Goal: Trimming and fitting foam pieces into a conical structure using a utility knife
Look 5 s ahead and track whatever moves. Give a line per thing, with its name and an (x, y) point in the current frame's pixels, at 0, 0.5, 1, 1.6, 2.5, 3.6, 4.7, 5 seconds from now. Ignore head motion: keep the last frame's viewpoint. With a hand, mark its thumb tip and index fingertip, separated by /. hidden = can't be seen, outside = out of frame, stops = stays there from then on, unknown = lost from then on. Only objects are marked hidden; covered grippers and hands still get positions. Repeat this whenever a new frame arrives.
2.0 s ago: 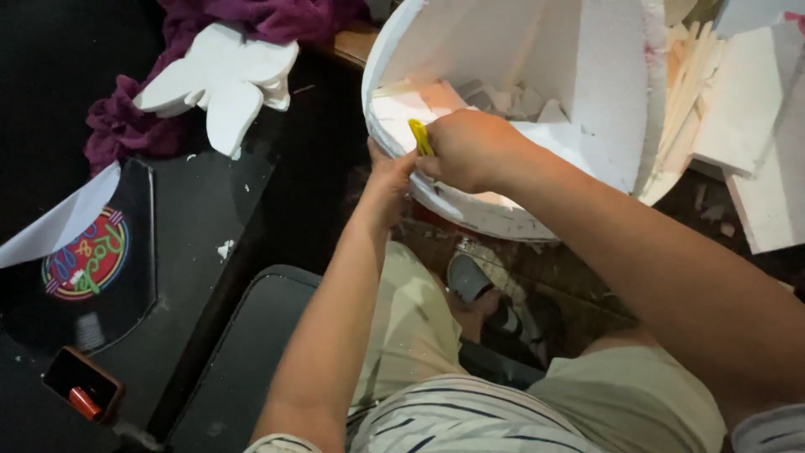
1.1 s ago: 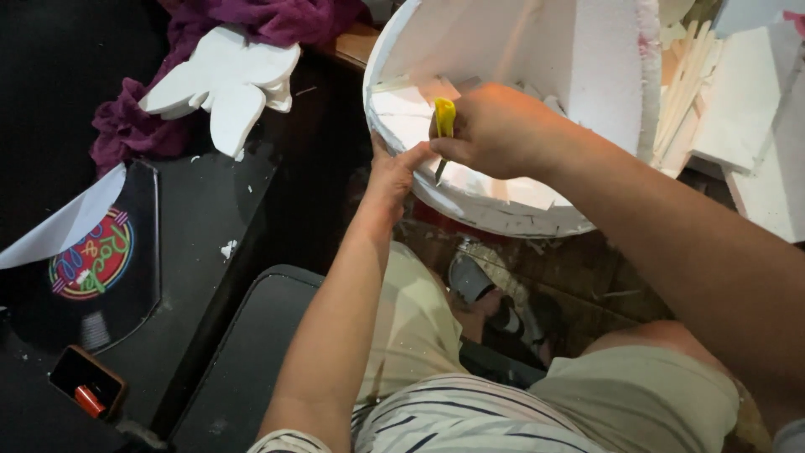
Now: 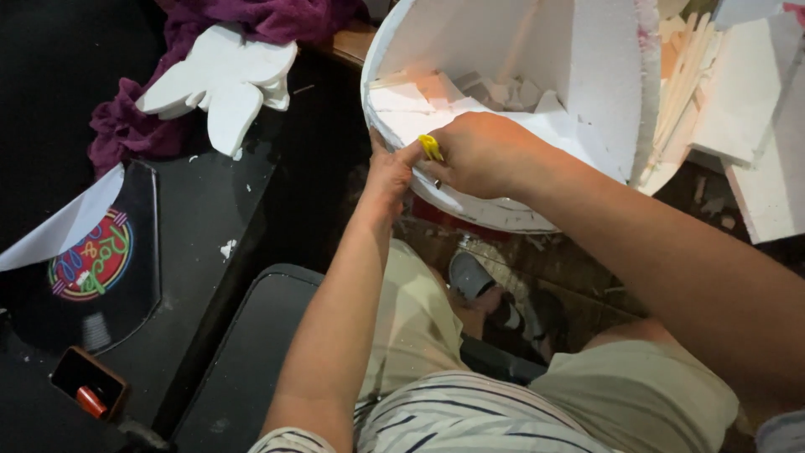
yellow utility knife: (431, 150) (435, 151) (444, 144) (456, 150) (466, 142) (469, 156) (493, 153) (510, 152)
left hand: (437, 136)/(377, 123) (435, 132)/(377, 122) (442, 131)/(381, 120) (452, 133)/(382, 119) (457, 155)/(380, 139) (462, 154)/(382, 138) (471, 144)/(390, 142) (463, 153)/(384, 136)
right hand: (428, 169)/(450, 167) (433, 167)/(452, 166) (443, 166)/(466, 166) (452, 171)/(471, 168) (454, 159)/(469, 162) (463, 175)/(481, 174) (481, 182)/(502, 182) (491, 177)/(506, 177)

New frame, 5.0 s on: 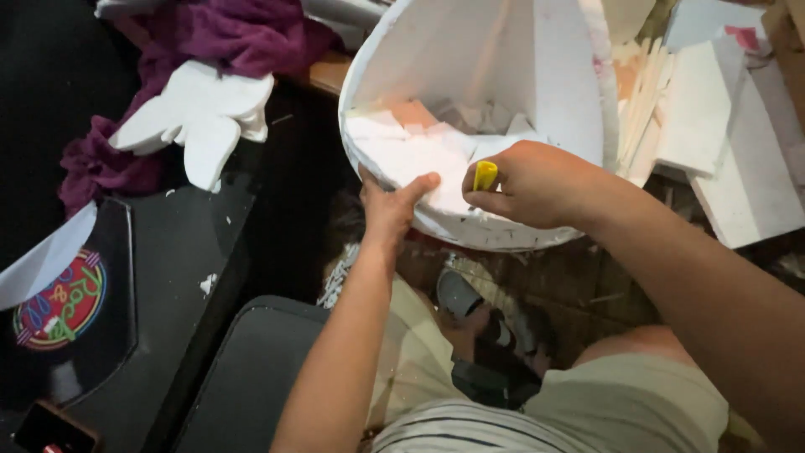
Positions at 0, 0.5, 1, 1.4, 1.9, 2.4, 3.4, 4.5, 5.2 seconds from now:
yellow utility knife: (484, 177) (487, 183) (489, 181) (483, 178) (504, 179) (502, 186) (598, 198) (518, 220) (521, 219)
left hand: (440, 179)/(362, 164) (442, 180)/(362, 168) (399, 172)/(352, 186) (458, 200)/(453, 223) (455, 200)/(444, 226) (462, 196)/(451, 223) (419, 177)/(412, 199) (436, 210)/(428, 210) (419, 208)/(418, 209)
right hand: (467, 202)/(482, 201) (471, 205)/(475, 201) (475, 204)/(468, 194) (464, 202)/(476, 196) (490, 198)/(478, 197) (487, 203)/(477, 199) (591, 207)/(584, 187) (503, 221)/(491, 202) (510, 220)/(496, 202)

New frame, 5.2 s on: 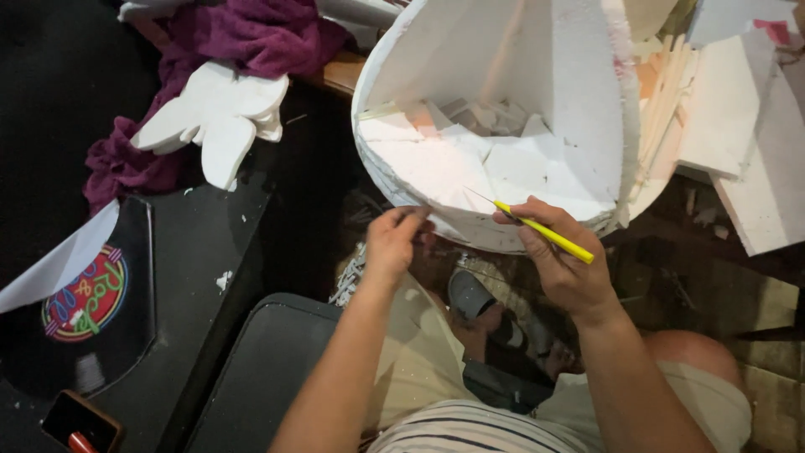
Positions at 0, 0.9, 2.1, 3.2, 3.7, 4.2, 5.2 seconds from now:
yellow utility knife: (533, 226) (586, 202) (603, 162) (606, 162) (507, 170) (405, 106) (392, 114)
translucent glue stick: (377, 112) (377, 112) (377, 112) (377, 112) (374, 111) (365, 104) (477, 82)
left hand: (431, 212)/(430, 213) (434, 183)/(413, 163) (479, 223)/(463, 180) (378, 149)/(367, 128) (363, 122)/(362, 112) (348, 111)/(349, 104) (482, 104)/(463, 75)
right hand: (522, 227)/(508, 209) (570, 221)/(557, 191) (591, 203)/(571, 196) (593, 202)/(576, 193) (479, 257)/(478, 187) (358, 139)/(383, 117) (487, 58)/(482, 62)

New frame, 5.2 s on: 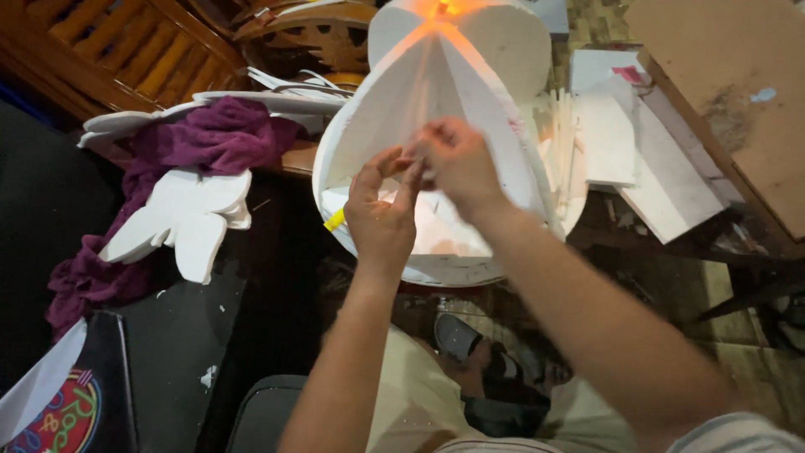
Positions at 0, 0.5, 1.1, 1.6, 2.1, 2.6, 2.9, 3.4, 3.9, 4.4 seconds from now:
translucent glue stick: (413, 152) outside outside hidden hidden hidden hidden hidden hidden hidden
left hand: (421, 168)/(401, 150) (419, 266)/(416, 223) (422, 264)/(415, 225) stops
right hand: (417, 134)/(414, 136) outside outside outside (487, 13)/(482, 1) outside/(488, 7) (488, 1)/(488, 6) (494, 10)/(490, 3) (491, 10)/(485, 7) outside/(476, 19)

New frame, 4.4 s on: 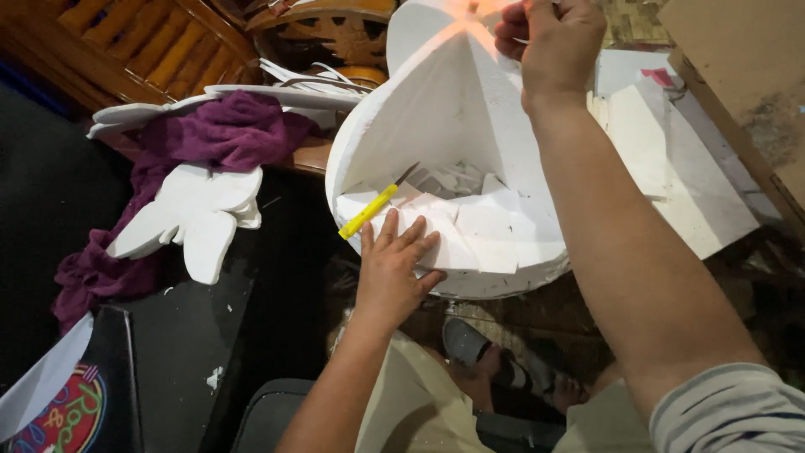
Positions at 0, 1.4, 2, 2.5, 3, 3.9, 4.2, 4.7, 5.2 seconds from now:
translucent glue stick: hidden outside (532, 2) hidden hidden hidden outside (671, 45) (689, 201)
right hand: outside/(513, 19) outside (529, 9)/outside (519, 13)/(525, 30) (523, 22)/(512, 34) (533, 7)/(517, 22) outside (663, 81)/(650, 86) (711, 225)/(716, 213)

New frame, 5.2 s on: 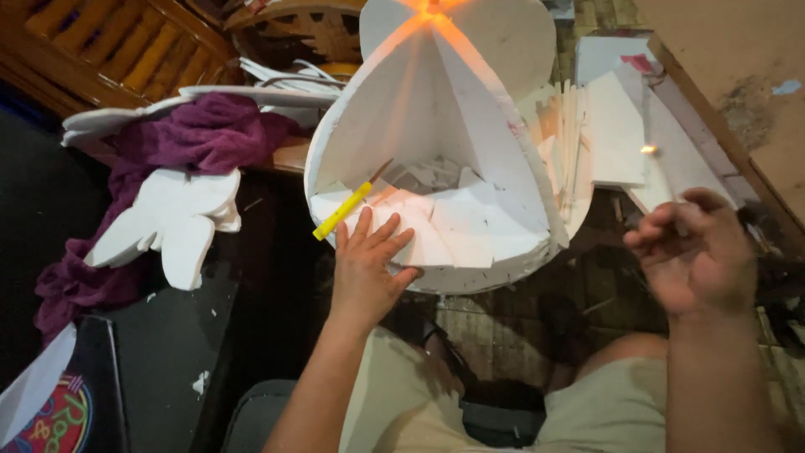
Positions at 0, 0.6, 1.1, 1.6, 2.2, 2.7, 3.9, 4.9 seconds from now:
translucent glue stick: (662, 186) (549, 274) (614, 222) (610, 165) (606, 109) (650, 184) (594, 231) (579, 235)
small white foam piece: hidden (547, 153) (547, 153) (551, 152) (564, 149) (571, 237) (491, 205) (472, 228)
left hand: (417, 274)/(411, 233) (418, 273)/(410, 233) (419, 272)/(411, 234) (420, 274)/(411, 234) (422, 272)/(412, 235) (447, 276)/(437, 249) (499, 213)/(476, 181) (468, 260)/(458, 190)
right hand: (684, 209)/(688, 197) (575, 302)/(559, 298) (625, 247)/(598, 252) (545, 165)/(561, 139) (574, 155)/(579, 133) (592, 236)/(611, 214) (600, 262)/(616, 241) (582, 266)/(591, 242)

